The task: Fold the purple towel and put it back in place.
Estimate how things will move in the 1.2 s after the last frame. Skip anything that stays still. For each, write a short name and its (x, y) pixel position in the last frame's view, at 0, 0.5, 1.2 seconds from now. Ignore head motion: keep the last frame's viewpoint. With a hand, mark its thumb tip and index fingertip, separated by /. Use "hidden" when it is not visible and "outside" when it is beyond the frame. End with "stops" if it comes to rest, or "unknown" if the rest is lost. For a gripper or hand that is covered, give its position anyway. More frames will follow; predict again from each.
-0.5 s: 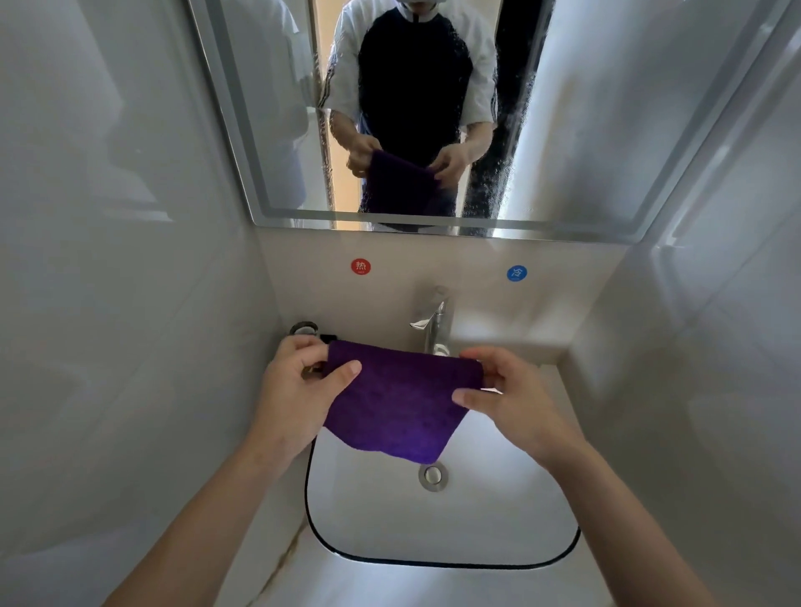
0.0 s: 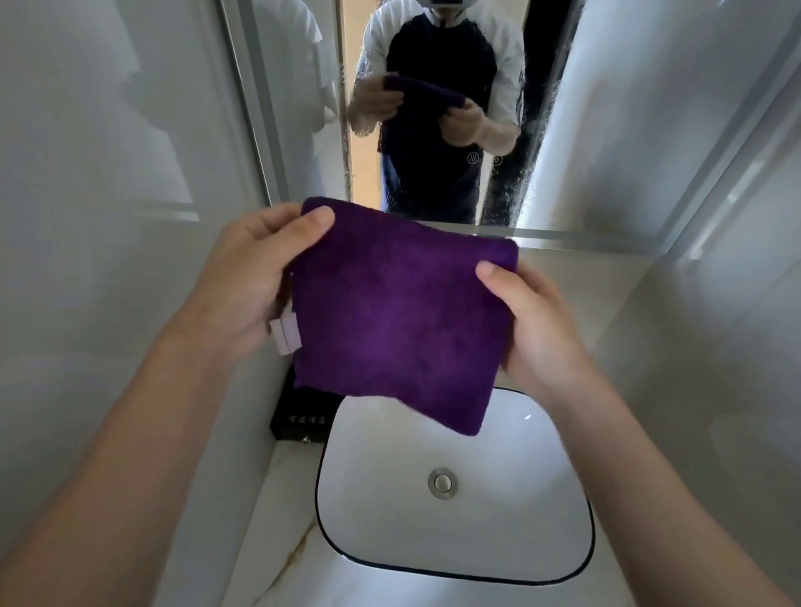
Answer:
purple towel: (400, 313) (347, 479) (266, 528)
left hand: (335, 223)/(350, 226) (295, 496)/(325, 415) (241, 530)/(247, 462)
right hand: (470, 273)/(460, 265) (389, 470)/(386, 442) (274, 548)/(287, 492)

